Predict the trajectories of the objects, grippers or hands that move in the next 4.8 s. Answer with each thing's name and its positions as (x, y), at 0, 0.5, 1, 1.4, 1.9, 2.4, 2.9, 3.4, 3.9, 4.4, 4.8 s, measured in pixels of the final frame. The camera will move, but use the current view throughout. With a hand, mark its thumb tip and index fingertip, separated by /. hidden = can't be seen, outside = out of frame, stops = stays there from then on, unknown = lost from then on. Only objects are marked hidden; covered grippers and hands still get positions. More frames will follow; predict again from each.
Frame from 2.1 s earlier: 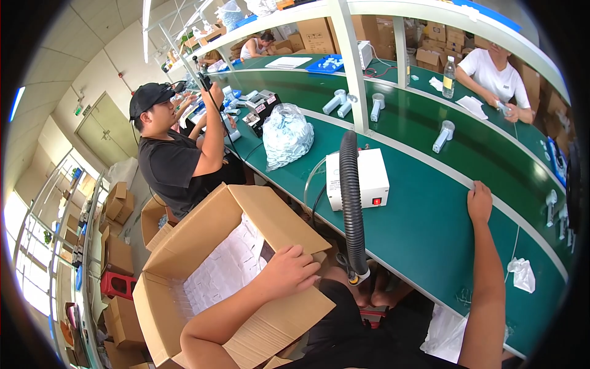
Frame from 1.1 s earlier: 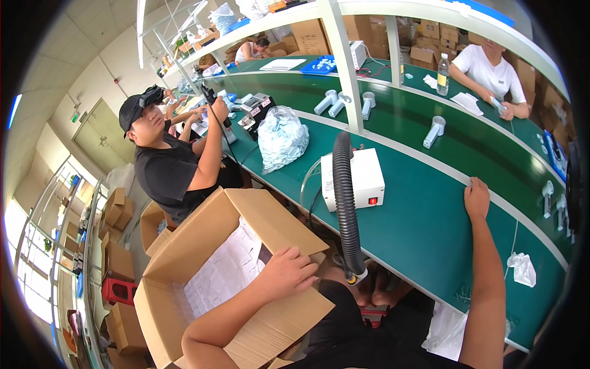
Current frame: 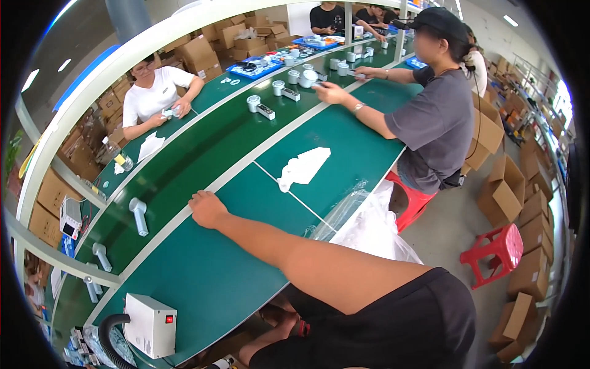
right hand: (196, 210)/(196, 205) (193, 214)/(194, 207) (201, 206)/(200, 201) (198, 211)/(196, 203) (196, 209)/(195, 204) (199, 203)/(195, 197) stops

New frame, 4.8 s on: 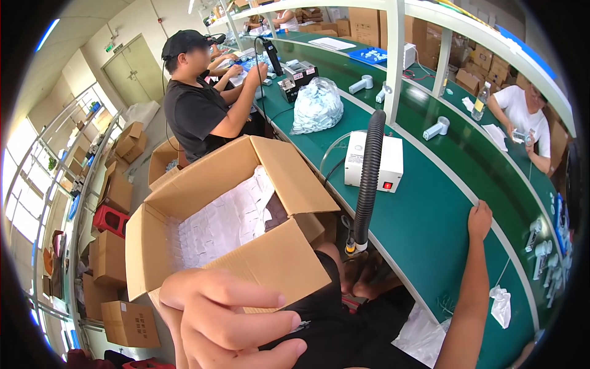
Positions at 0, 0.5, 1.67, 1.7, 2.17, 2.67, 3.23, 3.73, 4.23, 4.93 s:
light blue handheld device with round head: (522, 137) (522, 137) (522, 137) (522, 137) (522, 137) (522, 137) (505, 182) (498, 161) (506, 276) (477, 294)
left hand: outside (325, 309)/(327, 308) (306, 304)/(306, 299) (310, 305)/(311, 300) (317, 252)/(329, 248) (315, 225)/(320, 218) (312, 237)/(319, 227) (269, 211)/(272, 203) (181, 234)/(176, 233) (201, 213)/(199, 207)
right hand: (478, 208)/(482, 202) (475, 206)/(477, 204) (478, 209)/(482, 203) (478, 208)/(482, 203) (479, 212)/(481, 211) (484, 195)/(488, 191) (496, 178)/(499, 181) (508, 164)/(505, 160) (508, 289)/(519, 265) (437, 302)/(444, 286)

